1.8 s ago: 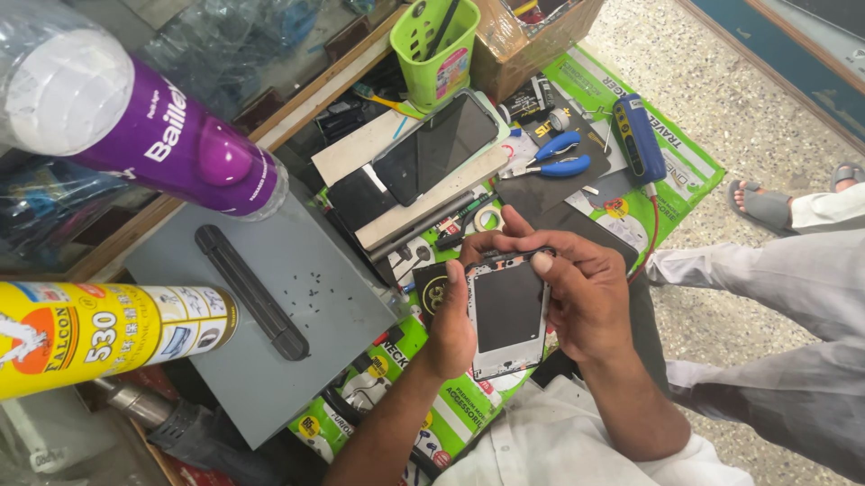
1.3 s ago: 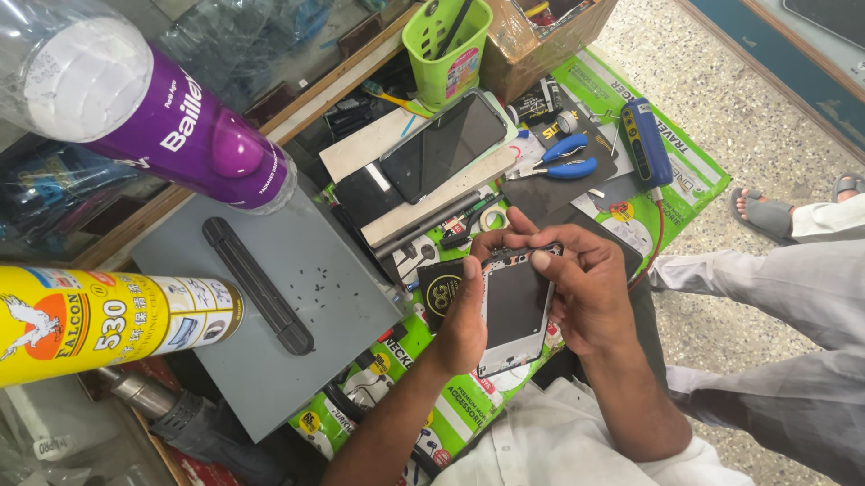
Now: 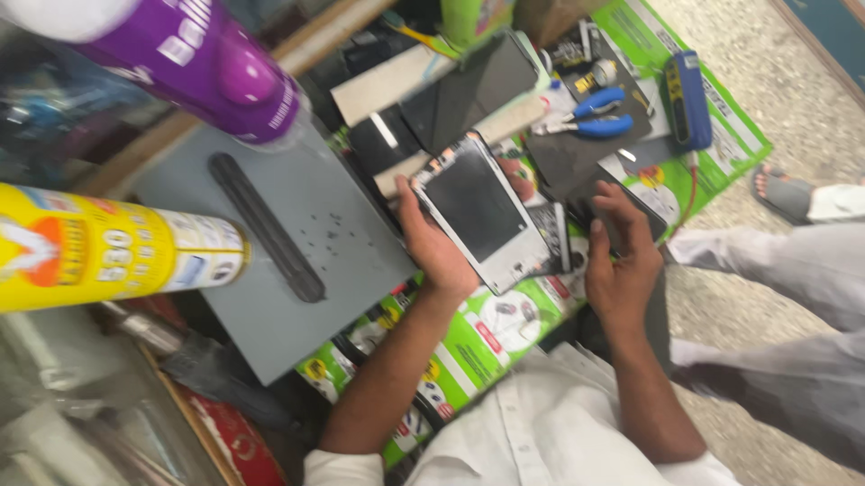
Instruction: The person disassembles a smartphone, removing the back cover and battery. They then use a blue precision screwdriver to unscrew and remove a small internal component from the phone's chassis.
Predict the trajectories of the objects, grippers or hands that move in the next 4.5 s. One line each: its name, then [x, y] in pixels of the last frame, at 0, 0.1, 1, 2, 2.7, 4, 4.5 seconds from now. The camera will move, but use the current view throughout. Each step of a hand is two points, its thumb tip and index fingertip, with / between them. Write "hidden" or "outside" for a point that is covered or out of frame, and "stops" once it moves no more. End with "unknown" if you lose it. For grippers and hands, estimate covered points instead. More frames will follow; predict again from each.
phone chassis with battery: [480, 213] [491, 223] [537, 263] [533, 266] [477, 208] [528, 201] [518, 209]
left hand: [398, 180]/[481, 146] [409, 184]/[498, 157] [497, 210]/[554, 193] [493, 212]/[556, 194] [387, 168]/[468, 132] [515, 192]/[512, 145] [532, 228]/[502, 120]
right hand: [601, 227]/[602, 210] [603, 232]/[606, 211] [529, 239]/[537, 216] [522, 248]/[530, 178] [539, 279]/[540, 235] [548, 259]/[550, 227] [565, 260]/[546, 235]

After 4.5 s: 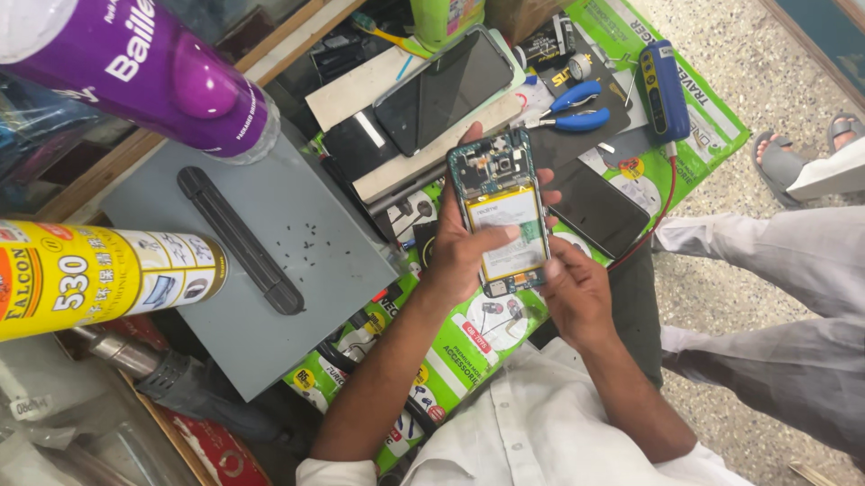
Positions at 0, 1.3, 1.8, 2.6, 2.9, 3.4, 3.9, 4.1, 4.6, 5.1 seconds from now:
phone chassis with battery: [500, 212] [506, 227] [551, 223] [530, 245] [525, 257] stops
black display panel with copper flex: [443, 90] [443, 90] [443, 90] [443, 90] [443, 90] [394, 133] [426, 129] [428, 128] [430, 127] [441, 123]
left hand: [513, 232]/[478, 124] [497, 252]/[537, 194] [539, 233]/[505, 159] [540, 283]/[512, 205] [527, 293]/[526, 221] [530, 294]/[525, 221] [530, 291]/[523, 218] stops
right hand: [550, 261]/[532, 236] [529, 256]/[528, 250] [589, 228]/[571, 225] [589, 158]/[585, 141] [405, 181]/[361, 136] [406, 180]/[343, 128] [456, 163]/[389, 111] [456, 164]/[390, 109] [453, 161]/[398, 106] [482, 149]/[432, 82]

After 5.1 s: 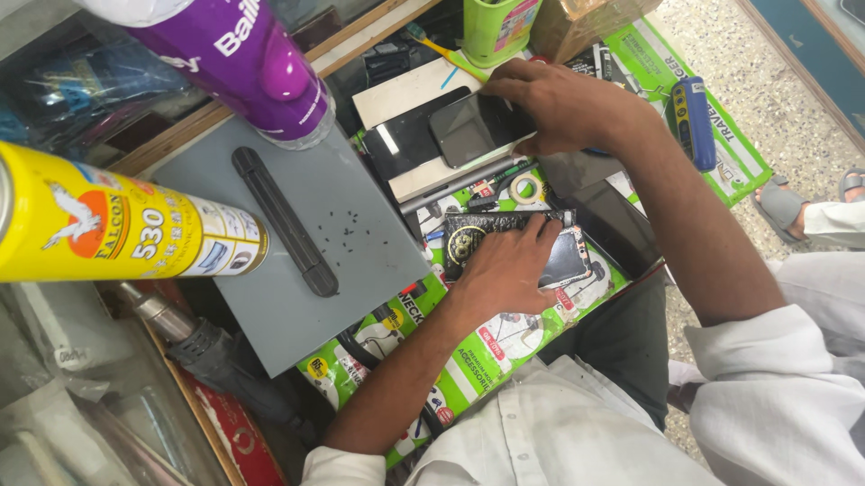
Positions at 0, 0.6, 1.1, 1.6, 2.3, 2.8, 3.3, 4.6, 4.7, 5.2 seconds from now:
phone chassis with battery: [551, 259] [555, 256] [561, 257] [562, 261] [560, 255] [559, 255] [560, 257] [567, 201] stops
black display panel with copper flex: [487, 124] [499, 130] [654, 124] [617, 149] [578, 110] [427, 91] [424, 121] [429, 114] stops
grey phone inner frame: hidden hidden [524, 116] [524, 116] [524, 116] [524, 116] [524, 116] [600, 179] [588, 195] [556, 240]
left hand: [549, 297]/[549, 222] [546, 295]/[548, 220] [552, 295]/[554, 224] [551, 296]/[550, 224] [548, 294]/[551, 223] [550, 294]/[553, 223] [555, 299]/[555, 223] [538, 221]/[539, 196] [515, 213]/[528, 192] [518, 232]/[529, 211]
right hand: [521, 154]/[481, 84] [533, 161]/[501, 84] [705, 149]/[632, 125] [670, 164]/[600, 145] [595, 146]/[592, 70] [433, 79]/[395, 71] [423, 108]/[382, 93] [583, 245]/[574, 221] [554, 256]/[558, 234] [573, 262]/[591, 222]

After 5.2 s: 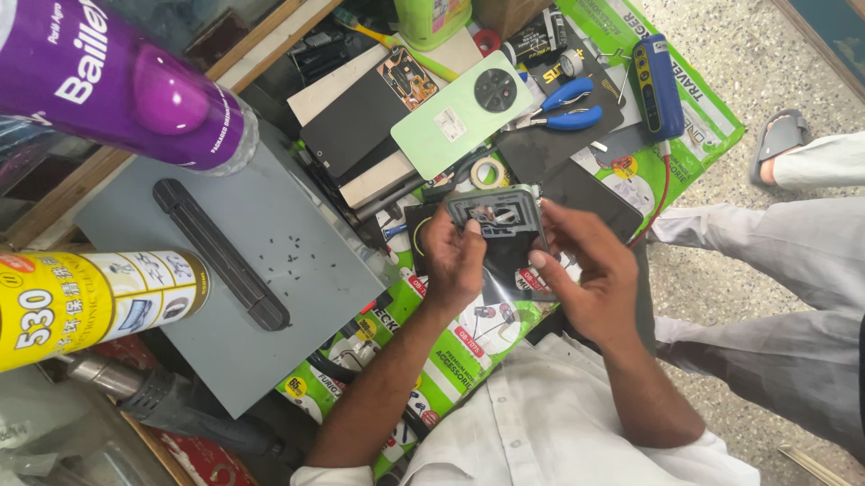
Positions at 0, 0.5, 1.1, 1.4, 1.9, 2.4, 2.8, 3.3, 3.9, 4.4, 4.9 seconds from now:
grey phone inner frame: [503, 243] [513, 243] [524, 262] [521, 263] [518, 258] [520, 261] [526, 288] [521, 316] [505, 335] [499, 276] [479, 247]
blue precision screwdriver: [395, 228] [395, 228] [395, 228] [395, 228] [395, 228] [395, 228] [395, 228] [395, 228] [399, 196] [594, 190] [534, 255]
left hand: [478, 226]/[487, 203] [483, 227]/[498, 207] [486, 223]/[519, 203] [486, 222]/[523, 201] [481, 217]/[518, 197] [483, 216]/[522, 198] [531, 232]/[540, 227] [552, 279]/[551, 260] [543, 273]/[542, 226] [472, 214]/[485, 194] [452, 242]/[452, 200]
right hand: [535, 252]/[548, 208] [540, 244]/[533, 216] [512, 249]/[522, 218] [513, 247]/[521, 224] [510, 242]/[517, 222] [508, 243]/[516, 221] [582, 166]/[587, 151] [453, 208]/[442, 198] [417, 223]/[409, 196] [650, 195]/[612, 186] [512, 255]/[523, 243]

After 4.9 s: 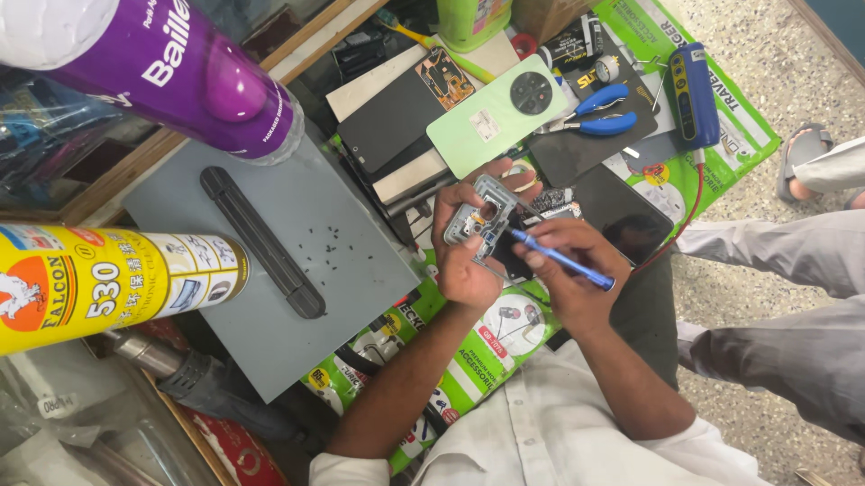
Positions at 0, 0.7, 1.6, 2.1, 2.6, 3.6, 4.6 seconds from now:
blue precision screwdriver: [554, 257] [541, 295] [530, 317] [537, 320] [532, 318] [537, 318] [541, 321]
left hand: [477, 238]/[479, 197] [486, 251]/[484, 206] [492, 264]/[473, 219] [494, 267]/[474, 225] stops
right hand: [533, 255]/[545, 244] [510, 270]/[533, 275] [495, 282]/[529, 297] [503, 293]/[530, 295] [499, 286]/[533, 298] [504, 288]/[540, 303] [509, 290]/[534, 295]

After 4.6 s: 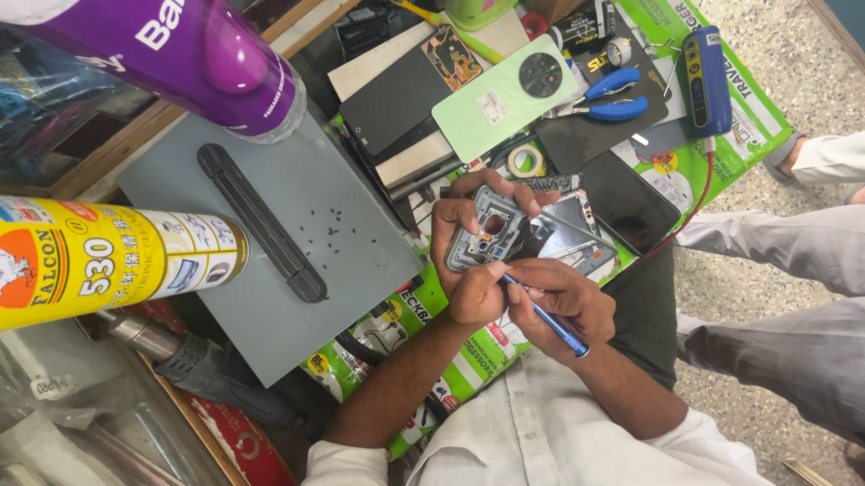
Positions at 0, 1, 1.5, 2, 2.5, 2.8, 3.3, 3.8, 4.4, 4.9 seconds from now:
left hand: [498, 262]/[477, 221] [505, 260]/[480, 226] [499, 264]/[478, 224] [506, 260]/[477, 226] [510, 254]/[477, 225] [510, 255]/[478, 224] [509, 255]/[478, 224] [507, 252]/[477, 221] [508, 259]/[477, 225] [515, 254]/[480, 225]

